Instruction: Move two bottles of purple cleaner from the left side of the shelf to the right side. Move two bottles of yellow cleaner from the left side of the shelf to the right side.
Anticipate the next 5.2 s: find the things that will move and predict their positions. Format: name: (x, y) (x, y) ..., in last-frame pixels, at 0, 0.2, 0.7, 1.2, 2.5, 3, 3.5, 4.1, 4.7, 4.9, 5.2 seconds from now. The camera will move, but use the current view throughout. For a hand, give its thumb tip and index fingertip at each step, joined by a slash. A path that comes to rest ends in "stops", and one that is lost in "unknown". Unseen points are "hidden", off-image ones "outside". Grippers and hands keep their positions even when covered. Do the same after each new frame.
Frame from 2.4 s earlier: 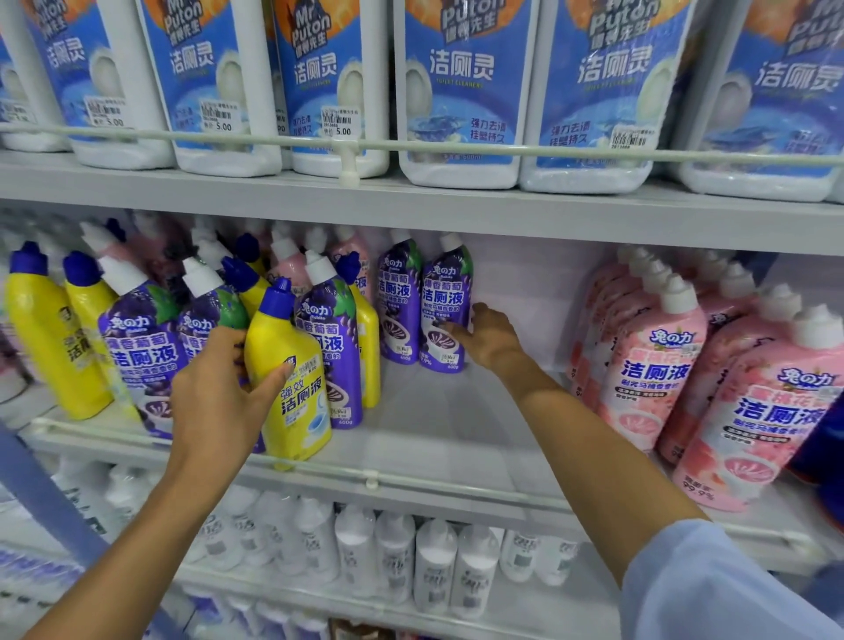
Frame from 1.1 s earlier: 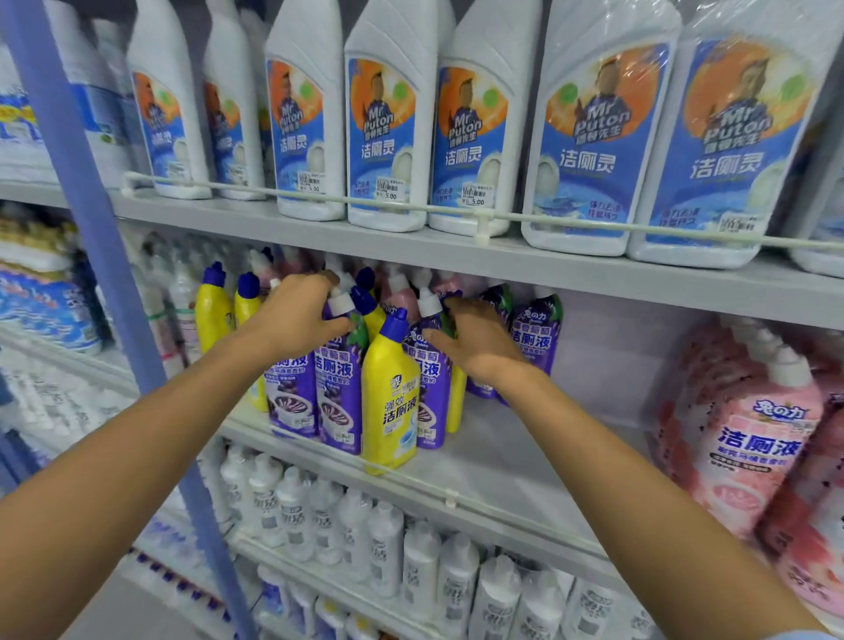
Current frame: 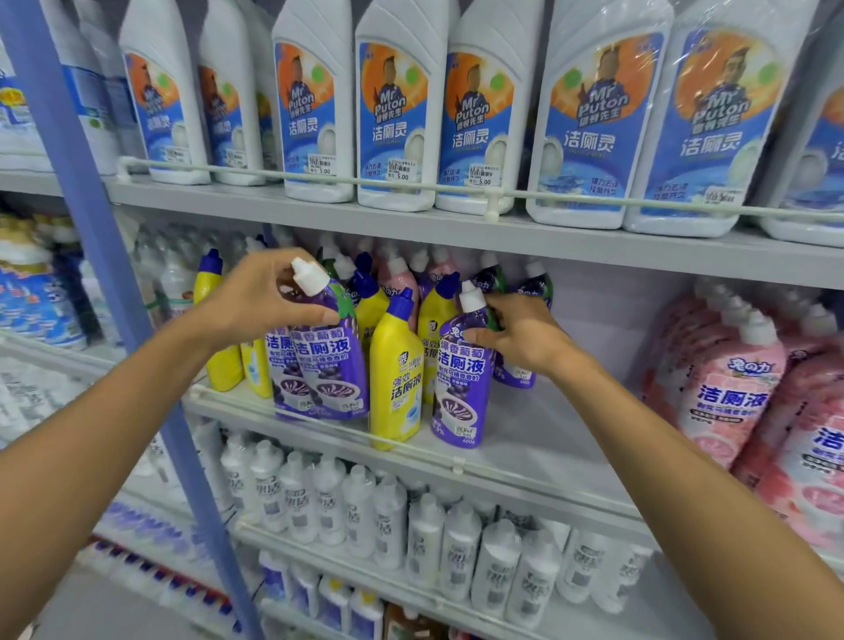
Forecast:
purple cleaner bottle: (330, 346) (337, 346) (479, 374) (499, 375) (491, 333) (503, 327) (505, 325) (504, 324) (495, 341) stops
purple cleaner bottle: (464, 369) (480, 374) (541, 385) (549, 384) (526, 339) (535, 336) (539, 336) stops
left hand: (334, 322)/(326, 294) (347, 312)/(343, 282) (506, 341)/(484, 311) (503, 394)/(478, 337) (490, 371)/(456, 362) (498, 368)/(468, 358) (497, 369)/(475, 365) (492, 383)/(475, 381) (476, 446)/(448, 411) (447, 441)/(418, 404) (409, 411)/(375, 383)
right hand: (465, 334)/(472, 313) (485, 338)/(493, 320) (550, 353)/(554, 328) (537, 424)/(557, 400) (515, 371)/(536, 362) (523, 368)/(543, 359) (528, 368)/(547, 360) (535, 370)/(551, 367) (502, 438)/(519, 397) (491, 430)/(506, 385) (459, 389)/(471, 342)

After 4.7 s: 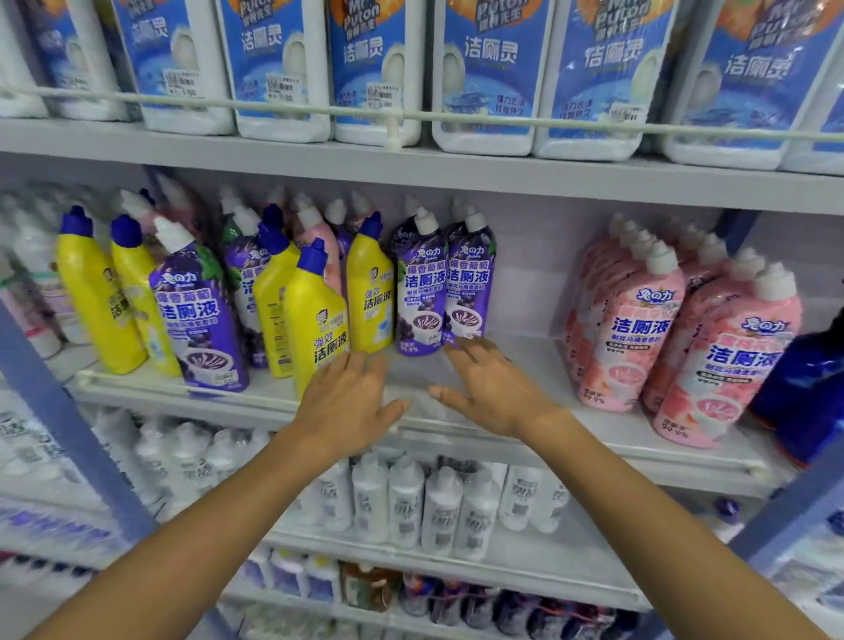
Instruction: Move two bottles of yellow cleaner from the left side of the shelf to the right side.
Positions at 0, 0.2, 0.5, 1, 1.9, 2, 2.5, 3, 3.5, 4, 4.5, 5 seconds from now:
yellow cleaner bottle with blue cap: (316, 323) (316, 323) (316, 323) (318, 325) (252, 321) (252, 320) (258, 314) (191, 308) (136, 298) (162, 292) (206, 294) (206, 294)
yellow cleaner bottle with blue cap: (369, 288) (369, 288) (369, 288) (369, 288) (362, 314) (359, 318) (352, 318) (278, 320) (234, 316) (243, 313) (274, 311) (274, 311)
left hand: (404, 399)/(376, 367) (371, 397)/(342, 363) (329, 371)/(290, 345) (327, 324)/(291, 296) (259, 324)/(230, 298) (263, 323)/(237, 296) (273, 328)/(255, 299) (219, 328)/(215, 295) (184, 326)/(186, 292) (197, 315)/(170, 301) (227, 349)/(188, 343) (368, 347)/(324, 311)
right hand: (431, 387)/(448, 346) (418, 380)/(433, 334) (383, 342)/(394, 293) (350, 249)/(363, 210) (337, 266)/(361, 254) (332, 265)/(359, 255) (345, 311)/(363, 306) (281, 320)/(295, 305) (246, 313)/(277, 299) (258, 323)/(280, 296) (299, 327)/(309, 314) (372, 329)/(376, 288)

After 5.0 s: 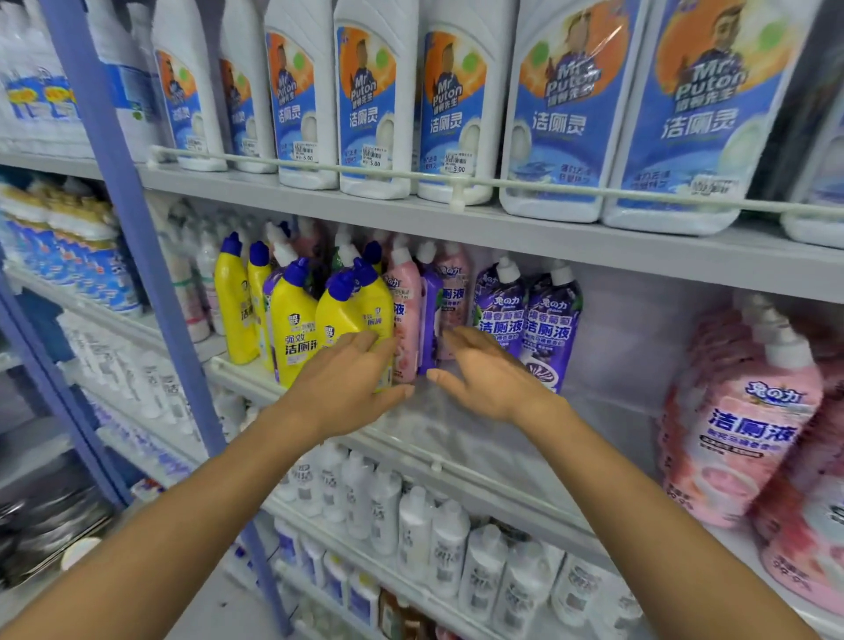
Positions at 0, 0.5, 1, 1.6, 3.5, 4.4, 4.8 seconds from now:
pink cleaner bottle: (405, 314) (405, 314) (403, 317) (449, 351) (667, 440) stops
left hand: (414, 386)/(389, 344) (357, 328)/(328, 299) (353, 297)/(341, 280) (355, 298)/(342, 298) (376, 350)/(320, 316) (370, 358)/(315, 315) (371, 358)/(313, 313)
right hand: (429, 369)/(445, 329) (400, 295)/(409, 270) (389, 281)/(408, 257) (452, 319)/(461, 311) (595, 449)/(684, 463) (590, 455)/(669, 461) (591, 456)/(671, 464)

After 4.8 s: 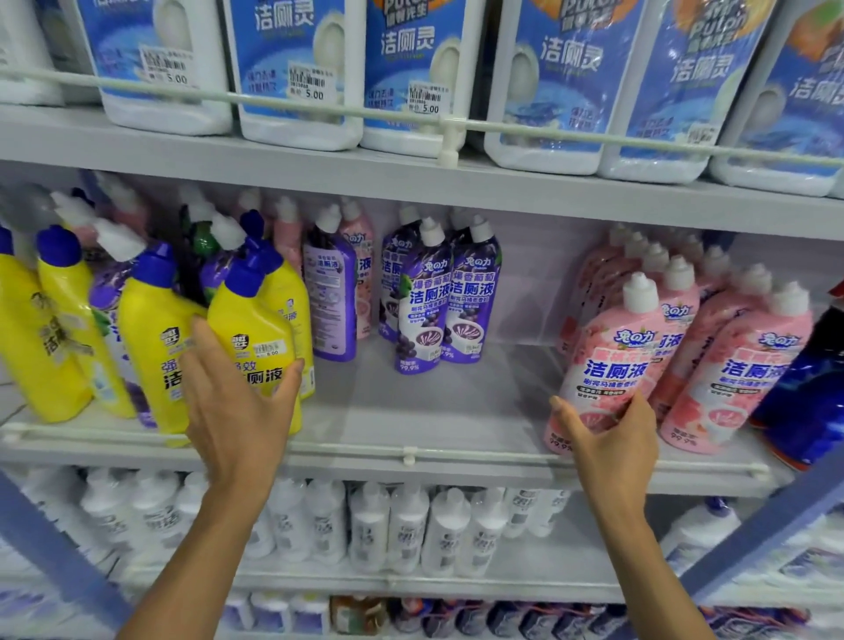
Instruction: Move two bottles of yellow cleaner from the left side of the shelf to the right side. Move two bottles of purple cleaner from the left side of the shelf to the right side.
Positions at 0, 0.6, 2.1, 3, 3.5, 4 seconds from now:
pink cleaner bottle: (609, 369) (608, 368) (670, 369) stops
left hand: (301, 363)/(200, 323) (290, 376)/(196, 326) (480, 433)/(452, 368) (446, 437)/(420, 381) (409, 380)/(372, 338) (424, 319)/(403, 292)
right hand: (555, 400)/(612, 386) (557, 400)/(607, 390) (612, 392)/(662, 397) (530, 465)/(544, 406) (464, 353)/(475, 307) (468, 312)/(486, 296)

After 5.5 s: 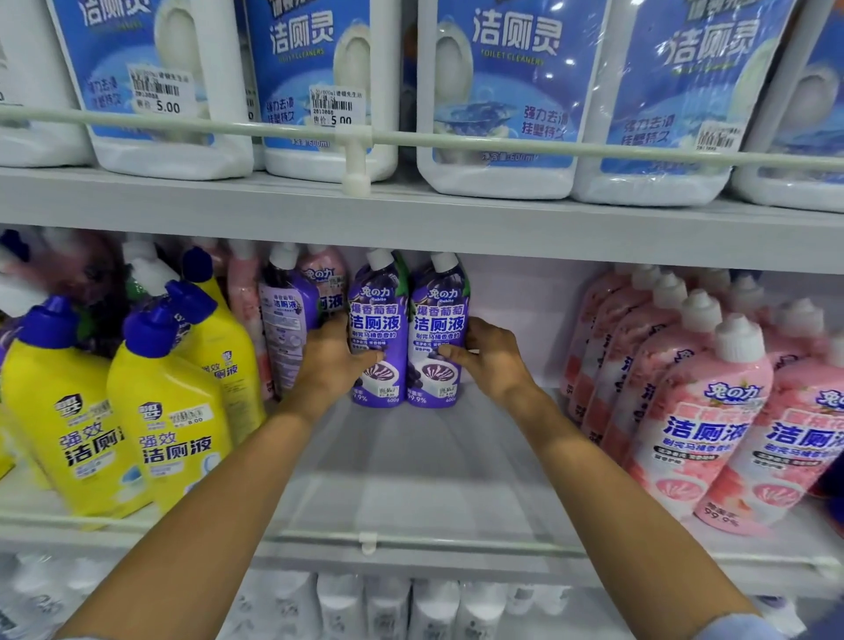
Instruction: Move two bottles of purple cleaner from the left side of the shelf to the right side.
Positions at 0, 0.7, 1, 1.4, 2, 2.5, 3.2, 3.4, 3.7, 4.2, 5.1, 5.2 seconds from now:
purple cleaner bottle: (378, 330) (363, 339) (241, 390) stops
purple cleaner bottle: (437, 331) (431, 338) (406, 340) stops
purple cleaner bottle: (289, 319) (289, 319) (289, 319) (289, 319) (289, 319) (289, 334) (368, 388) (367, 392) (358, 402) (348, 403) (392, 377) (418, 365)
left hand: (385, 357)/(362, 326) (382, 384)/(363, 356) (380, 435)/(352, 391) (346, 485)/(308, 442) (228, 354)/(165, 313) (186, 385)/(145, 300) (188, 390)/(143, 308) (190, 390)/(145, 310) (189, 393)/(142, 315) (191, 395)/(141, 315) (198, 402)/(140, 320) (199, 403)/(140, 319)
right hand: (438, 349)/(454, 330) (435, 373)/(456, 358) (402, 434)/(417, 380) (359, 460)/(378, 396) (285, 316)/(302, 284) (282, 311)/(307, 285) (373, 352)/(395, 339) (377, 347)/(390, 342) (348, 345)/(383, 345) (336, 311)/(375, 311) (379, 399)/(426, 368) (402, 391)/(446, 363)

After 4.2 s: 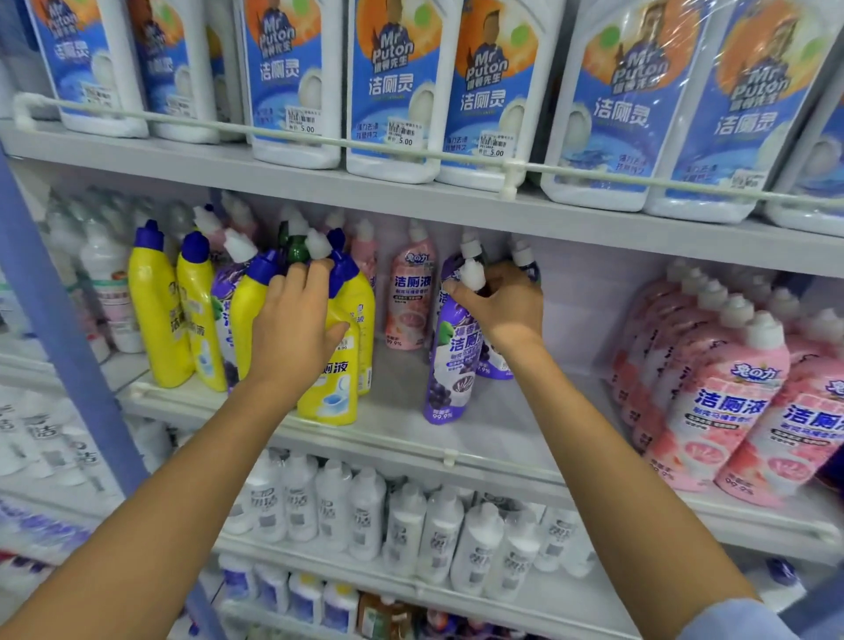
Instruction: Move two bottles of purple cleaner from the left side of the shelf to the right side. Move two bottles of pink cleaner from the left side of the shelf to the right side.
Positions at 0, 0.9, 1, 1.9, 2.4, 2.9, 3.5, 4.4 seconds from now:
purple cleaner bottle: (455, 346) (480, 336) (499, 331) (515, 330) (523, 329) stops
pink cleaner bottle: (364, 260) (364, 260) (364, 260) (364, 260) (364, 260) (364, 260) (364, 260) (372, 290)
left hand: (344, 329)/(324, 269) (347, 334)/(323, 272) (347, 335)/(323, 272) (352, 345)/(326, 270) (398, 405)/(364, 358) (440, 332)/(389, 306) (394, 245)/(364, 232) (380, 246)/(380, 238)
right hand: (448, 281)/(472, 286) (463, 356)/(500, 338) (479, 354)/(515, 337) (505, 355)/(529, 366) (458, 408)/(474, 380) (434, 331)/(445, 307) (405, 263)/(410, 245) (405, 240)/(411, 226)

